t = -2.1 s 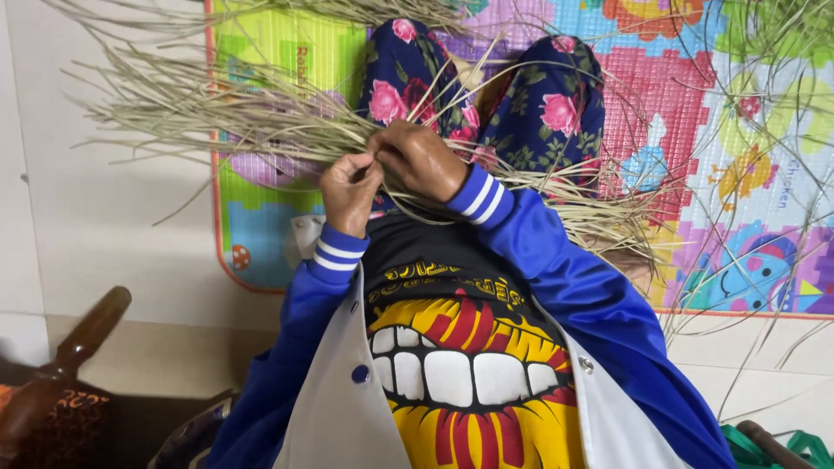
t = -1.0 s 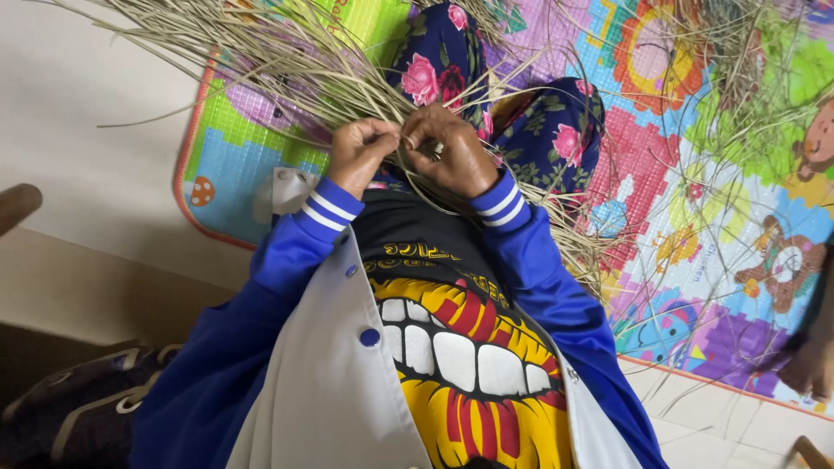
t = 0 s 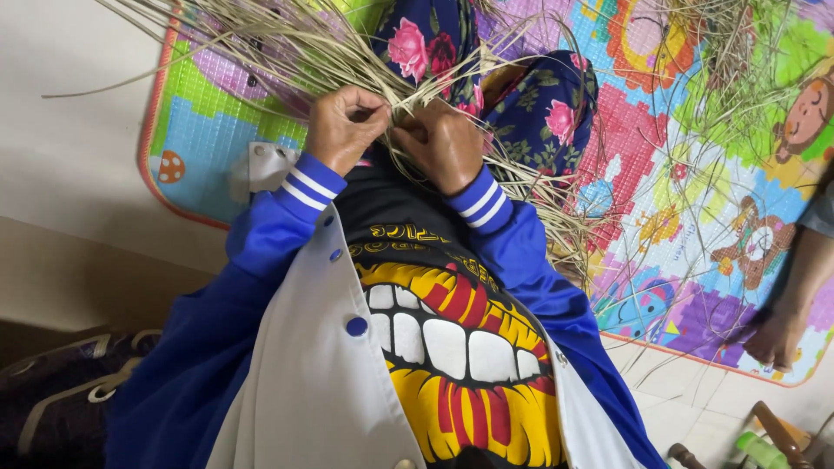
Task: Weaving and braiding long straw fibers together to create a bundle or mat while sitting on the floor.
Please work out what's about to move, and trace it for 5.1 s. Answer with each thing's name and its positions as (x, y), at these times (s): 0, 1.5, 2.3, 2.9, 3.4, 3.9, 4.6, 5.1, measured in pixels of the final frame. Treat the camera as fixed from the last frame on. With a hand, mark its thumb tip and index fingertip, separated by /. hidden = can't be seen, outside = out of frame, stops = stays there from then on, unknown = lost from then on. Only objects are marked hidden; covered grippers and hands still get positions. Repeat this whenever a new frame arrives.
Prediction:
partly woven straw bundle: (417, 111) (415, 109) (420, 105) (418, 108) (419, 116) (433, 98) (424, 114) (424, 115)
left hand: (385, 115)/(385, 111) (394, 112)/(395, 107) (398, 111)/(399, 105) (388, 109)/(389, 111) (401, 117)/(394, 118) (414, 85)/(406, 90) outside (399, 112)/(394, 94)
right hand: (398, 134)/(411, 128) (399, 137)/(410, 128) (407, 107)/(414, 110) (409, 113)/(424, 107) (421, 145)/(424, 140) (424, 186)/(479, 156) (438, 163)/(442, 169) (439, 163)/(443, 167)

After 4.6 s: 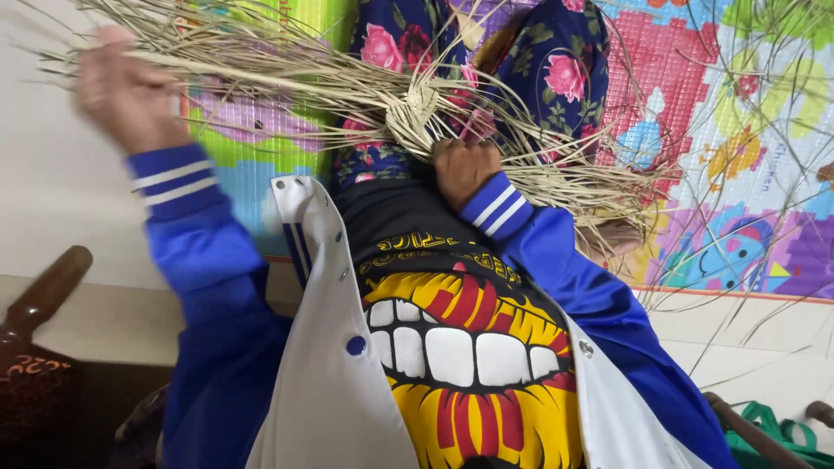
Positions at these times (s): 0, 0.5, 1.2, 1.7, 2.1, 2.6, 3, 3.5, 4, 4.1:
partly woven straw bundle: (414, 107) (418, 107) (388, 66) (396, 90) (402, 119) (414, 114) (451, 95) (415, 122) (380, 123) (382, 119)
left hand: (124, 40)/(124, 42) (381, 117)/(374, 99) (372, 74)/(364, 91) (333, 98)/(344, 117) outside (236, 101)/(200, 77) (452, 311)/(510, 317) (550, 423)/(595, 427) (594, 436)/(639, 433) (589, 433)/(630, 433)
right hand: (446, 150)/(452, 154) (446, 150)/(451, 153) (604, 113)/(625, 130) (411, 145)/(426, 129) (417, 156)/(418, 150) (440, 146)/(440, 142) (471, 131)/(470, 128) (439, 148)/(438, 151) (400, 149)/(401, 153) (407, 145)/(406, 147)

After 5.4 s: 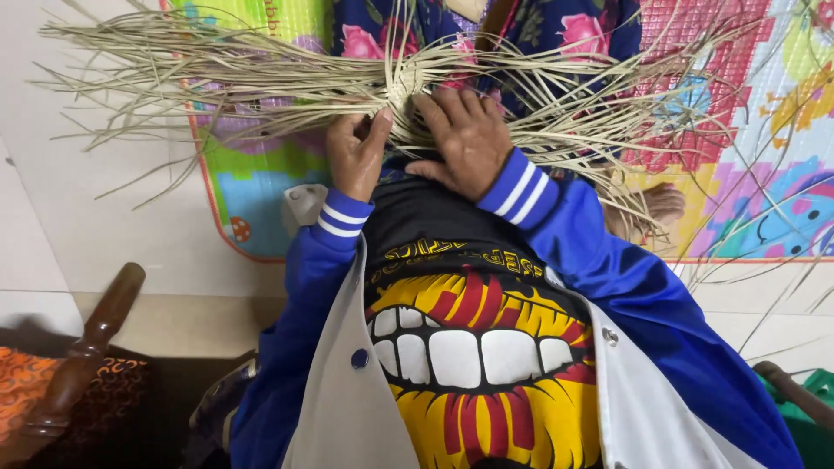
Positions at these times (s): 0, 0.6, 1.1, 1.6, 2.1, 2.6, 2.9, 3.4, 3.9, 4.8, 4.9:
left hand: (386, 114)/(388, 116) (389, 125)/(384, 116) (397, 115)/(394, 122) (366, 137)/(357, 121) (364, 131)/(353, 125) (358, 134)/(353, 143) (359, 136)/(362, 128) (364, 130)/(367, 127) (376, 127)/(377, 130) (374, 129)/(378, 132) (375, 126)/(377, 125)
right hand: (408, 169)/(420, 89) (386, 111)/(385, 105) (299, 301)/(298, 294) (389, 96)/(386, 92) (390, 101)/(386, 98) (392, 116)/(383, 106) (399, 115)/(381, 107) (386, 126)/(373, 112) (371, 122)/(363, 116) (386, 147)/(396, 154) (383, 148)/(393, 155)

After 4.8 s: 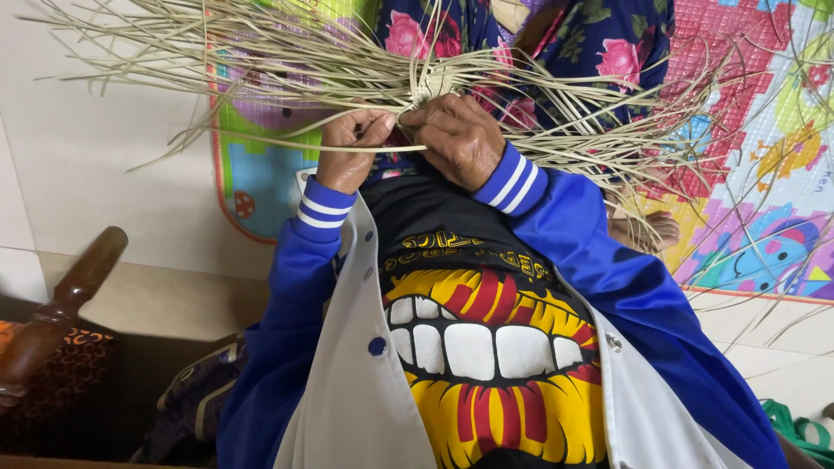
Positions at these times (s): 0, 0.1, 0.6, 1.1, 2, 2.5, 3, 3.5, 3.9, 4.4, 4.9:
partly woven straw bundle: (430, 89) (429, 88) (431, 86) (432, 86) (434, 87) (430, 87) (424, 89) (419, 83) (416, 81) (414, 80) (423, 85)
left hand: (392, 119)/(395, 123) (394, 117)/(394, 115) (401, 119)/(396, 116) (397, 124)/(398, 117) (403, 121)/(400, 119) (406, 126)/(403, 120) (399, 132)/(394, 121) (400, 128)/(399, 126) (405, 130)/(404, 119) (407, 131)/(398, 121) (401, 121)/(402, 118)
right hand: (410, 137)/(418, 145) (407, 137)/(416, 145) (420, 130)/(425, 124) (420, 136)/(430, 133) (414, 134)/(417, 127) (413, 121)/(418, 117) (390, 127)/(389, 113) (405, 100)/(413, 96) (389, 108)/(371, 102) (371, 118)/(371, 125) (439, 110)/(432, 105)

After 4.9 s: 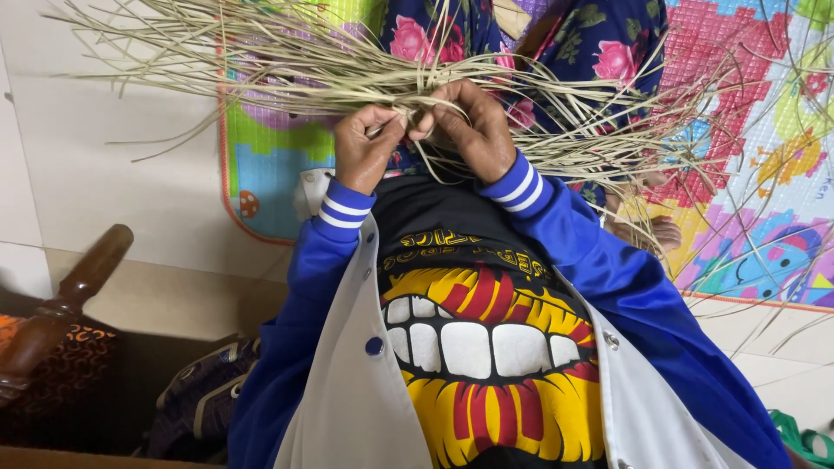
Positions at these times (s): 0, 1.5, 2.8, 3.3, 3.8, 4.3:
left hand: (400, 122)/(401, 119) (408, 124)/(401, 128) (402, 125)/(397, 125) (404, 126)/(394, 133) (405, 119)/(399, 137) (409, 124)/(404, 129)
right hand: (437, 111)/(431, 106) (427, 126)/(427, 127) (409, 114)/(394, 94) (399, 111)/(407, 101) (428, 141)/(436, 141) (450, 125)/(459, 110)

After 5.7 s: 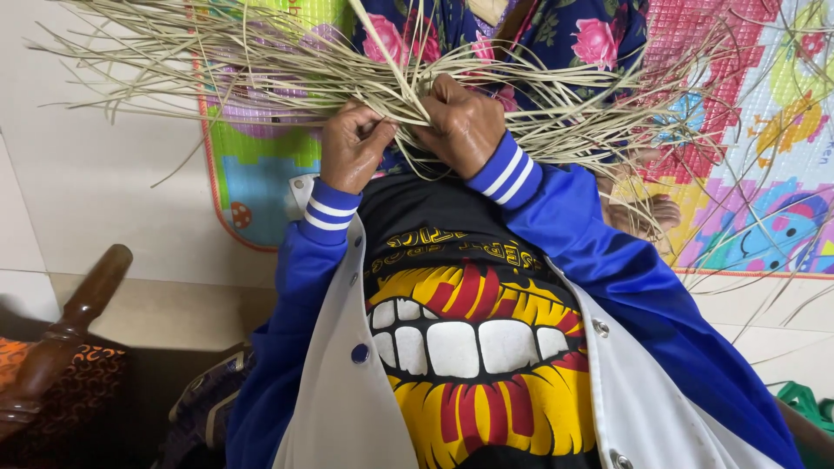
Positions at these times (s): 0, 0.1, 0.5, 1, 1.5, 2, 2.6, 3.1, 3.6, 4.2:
left hand: (394, 125)/(392, 132) (392, 126)/(391, 129) (397, 120)/(381, 145) (396, 115)/(389, 136) (395, 119)/(386, 138) (401, 132)/(401, 123) (398, 132)/(375, 150) (397, 120)/(378, 145) (398, 122)/(385, 138) (399, 120)/(390, 133)
right hand: (419, 123)/(421, 109) (420, 115)/(427, 110) (418, 122)/(419, 104) (412, 127)/(429, 142) (408, 138)/(418, 135) (406, 121)/(405, 117) (399, 109)/(401, 96) (414, 136)/(421, 128) (422, 136)/(430, 130) (418, 134)/(433, 135)

